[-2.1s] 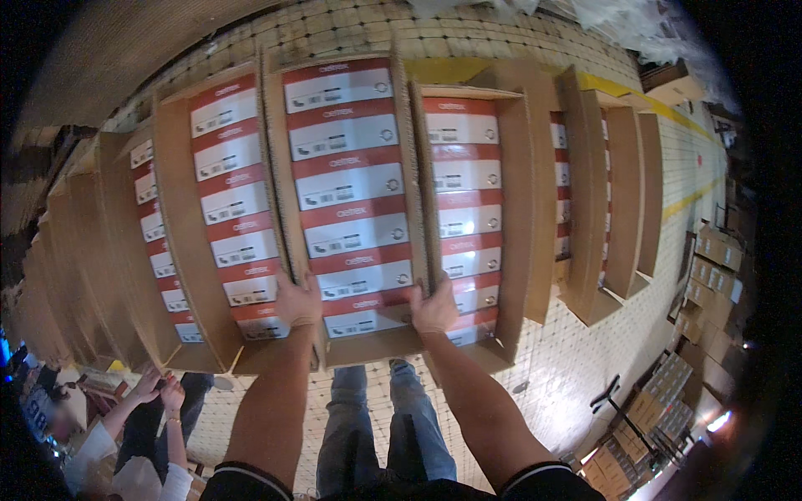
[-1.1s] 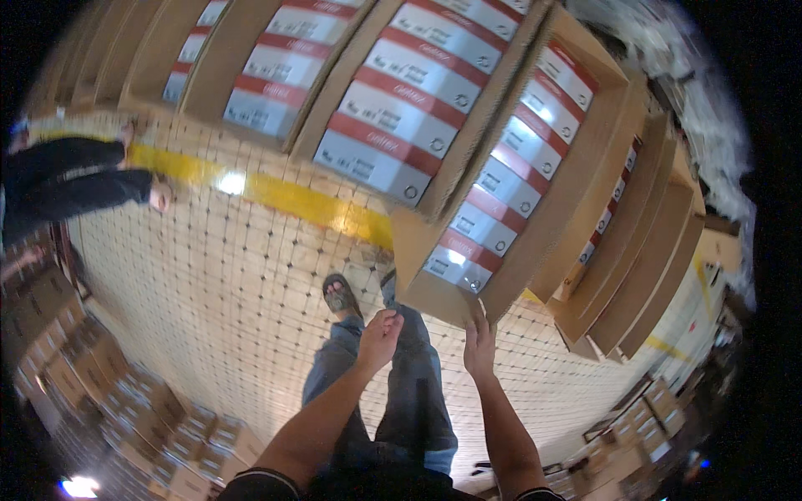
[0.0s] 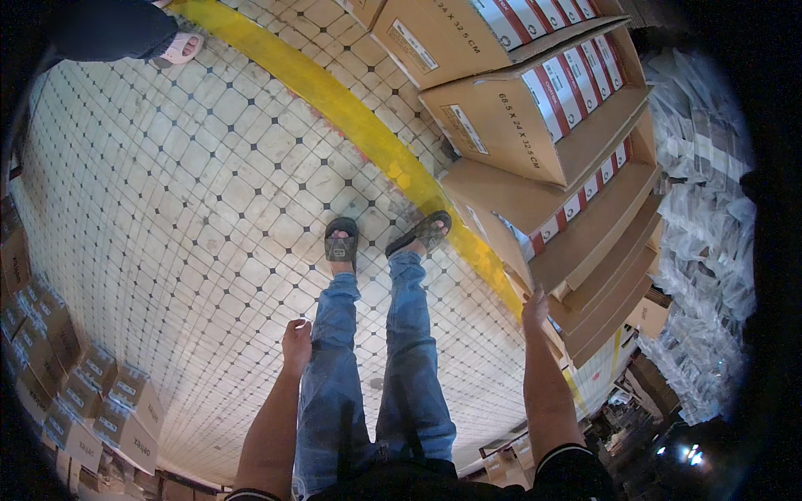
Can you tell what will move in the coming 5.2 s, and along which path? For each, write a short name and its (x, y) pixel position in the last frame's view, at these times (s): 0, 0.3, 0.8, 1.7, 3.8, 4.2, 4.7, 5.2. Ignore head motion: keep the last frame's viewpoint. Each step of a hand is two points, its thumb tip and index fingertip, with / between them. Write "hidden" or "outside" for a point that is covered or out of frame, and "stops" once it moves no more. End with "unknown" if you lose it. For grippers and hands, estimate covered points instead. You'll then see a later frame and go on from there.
open cardboard carton of shoe boxes: (564, 215) (558, 212) (546, 191) (573, 184) (619, 150) stops
left hand: (307, 323)/(304, 321) (325, 316)/(324, 321) (443, 283)/(441, 259) (530, 245)/(531, 238) unknown
right hand: (537, 285)/(534, 286) (513, 295)/(515, 287) (506, 283)/(519, 282) (536, 299)/(538, 298) (736, 234)/(731, 230) (735, 229)/(730, 226) (738, 235)/(733, 228) (738, 235)/(731, 230)

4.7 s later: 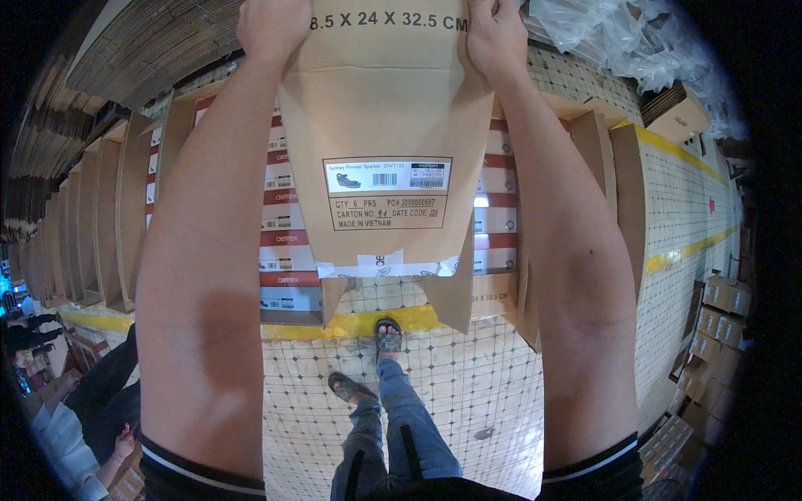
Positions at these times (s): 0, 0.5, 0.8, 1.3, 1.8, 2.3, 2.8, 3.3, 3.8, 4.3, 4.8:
open cardboard carton of shoe boxes: (386, 138) (385, 136) (385, 136) (385, 143) (377, 186) (382, 224) (383, 223) (382, 208) (382, 205) (382, 189) (388, 189)
left hand: outside outside outside outside (318, 276)/(314, 265) (341, 244)/(313, 225) (338, 232)/(312, 211) (338, 234)/(311, 212) (340, 238)/(312, 216) (340, 246)/(313, 225) (344, 254)/(315, 234)
right hand: outside outside outside outside (441, 285)/(458, 263) (426, 271)/(441, 260) (432, 274)/(442, 262) (432, 278)/(442, 266) (432, 283)/(444, 272) (423, 231)/(440, 217) (409, 3)/(378, 14)

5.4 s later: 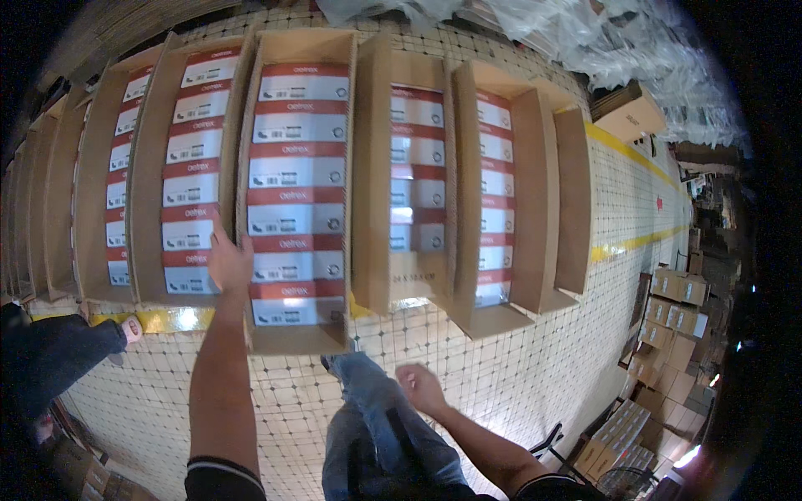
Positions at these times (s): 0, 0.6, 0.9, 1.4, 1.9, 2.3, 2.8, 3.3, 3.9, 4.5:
open cardboard carton of shoe boxes: (298, 194) (278, 194) stops
open cardboard carton of shoe boxes: (414, 178) (406, 182) (407, 189) (412, 181) (435, 96) (431, 93) (432, 142) (421, 190) (412, 187) (412, 172)
left hand: (245, 236)/(216, 214) (383, 311)/(378, 280) (366, 331)/(362, 314) (370, 308)/(357, 300) outside outside outside/(378, 16) (362, 336)/(350, 327) (362, 173)/(345, 179) (357, 178)/(341, 187)
right hand: (399, 373)/(398, 371) (407, 283)/(417, 268) (441, 323)/(450, 302) (457, 296)/(458, 286) (537, 12)/(528, 14) (526, 2)/(516, 5) (524, 82)/(519, 79) (454, 321)/(461, 311) (460, 237)/(472, 212) (458, 241)/(469, 219)

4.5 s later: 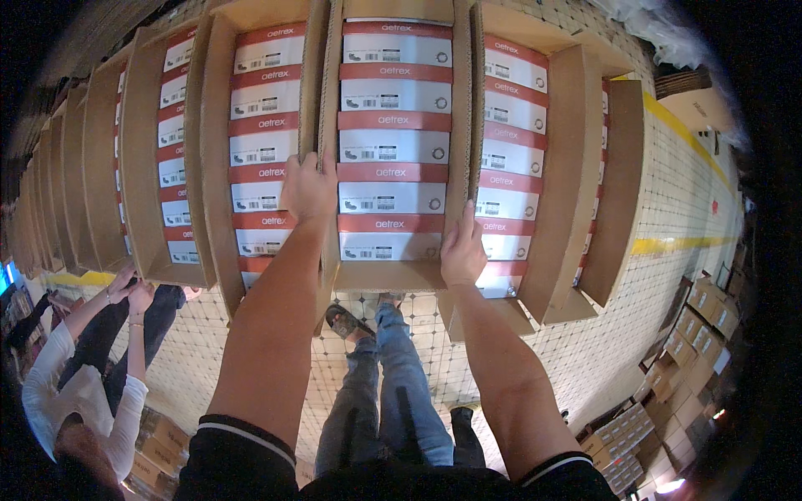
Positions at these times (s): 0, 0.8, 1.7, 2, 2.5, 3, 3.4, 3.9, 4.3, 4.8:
open cardboard carton of shoe boxes: (395, 144) (395, 127) (392, 115) (387, 117) (391, 108) (401, 147) (420, 151) stops
open cardboard carton of shoe boxes: (511, 169) (511, 169) (511, 169) (511, 169) (511, 169) (511, 169) (511, 169) (498, 147) (503, 93) (504, 88)
left hand: (328, 153)/(315, 162) (327, 162)/(316, 170) (329, 171)/(318, 180) (329, 173)/(317, 183) (313, 163)/(300, 172) (342, 181)/(321, 162) (440, 348)/(441, 318) (477, 306)/(463, 298) unknown
right hand: (454, 227)/(471, 202) (449, 233)/(464, 211) (430, 103)/(442, 94) (441, 2)/(413, 7) (462, 6)/(433, 16) (458, 370)/(463, 360) (510, 332)/(525, 307) (576, 300)/(575, 292) (707, 94)/(693, 91) (715, 87)/(699, 85)

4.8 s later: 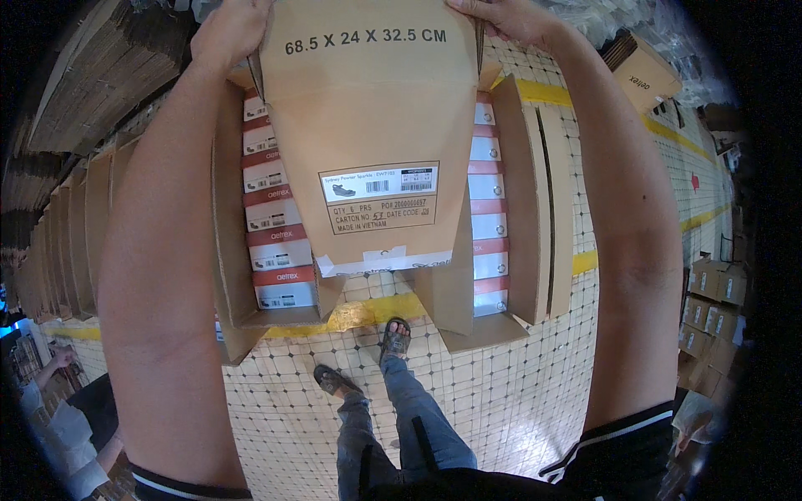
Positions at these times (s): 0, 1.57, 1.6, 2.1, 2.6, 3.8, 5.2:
open cardboard carton of shoe boxes: (372, 138) (375, 159) (374, 156) (372, 159) (373, 165) (377, 210) (374, 179)
left hand: outside/(249, 18) (273, 27)/(258, 56) (272, 26)/(257, 55) (273, 37)/(255, 56) (282, 44)/(262, 65) (331, 219)/(304, 196) (330, 232)/(308, 208)
right hand: (444, 0)/(458, 17) (437, 40)/(449, 53) (437, 39)/(449, 51) (434, 45)/(445, 59) (442, 53)/(452, 69) (431, 244)/(440, 245) (431, 257)/(442, 257)

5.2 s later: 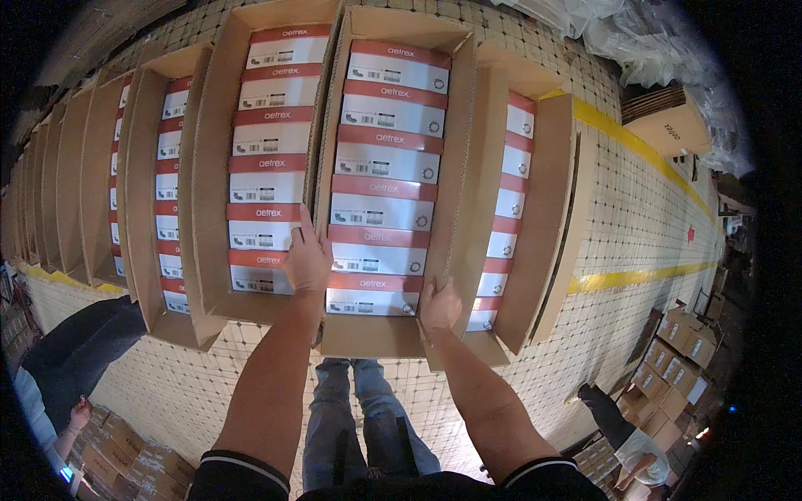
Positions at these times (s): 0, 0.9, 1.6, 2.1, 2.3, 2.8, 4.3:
open cardboard carton of shoe boxes: (386, 182) (391, 180) (408, 220) stops
open cardboard carton of shoe boxes: (508, 213) (508, 213) (485, 212) (460, 203) (452, 203) (459, 205) (492, 149)
left hand: (323, 238)/(301, 207) (321, 238)/(298, 208) (373, 386)/(365, 368) (440, 331)/(436, 314) (422, 348)/(415, 335) (437, 358)/(424, 353) (676, 37)/(602, 4)
right hand: (429, 281)/(440, 281) (429, 284)/(441, 282) (483, 372)/(500, 358) (486, 354)/(495, 332) (487, 354)/(494, 337) (504, 352)/(507, 344) (700, 121)/(681, 107)

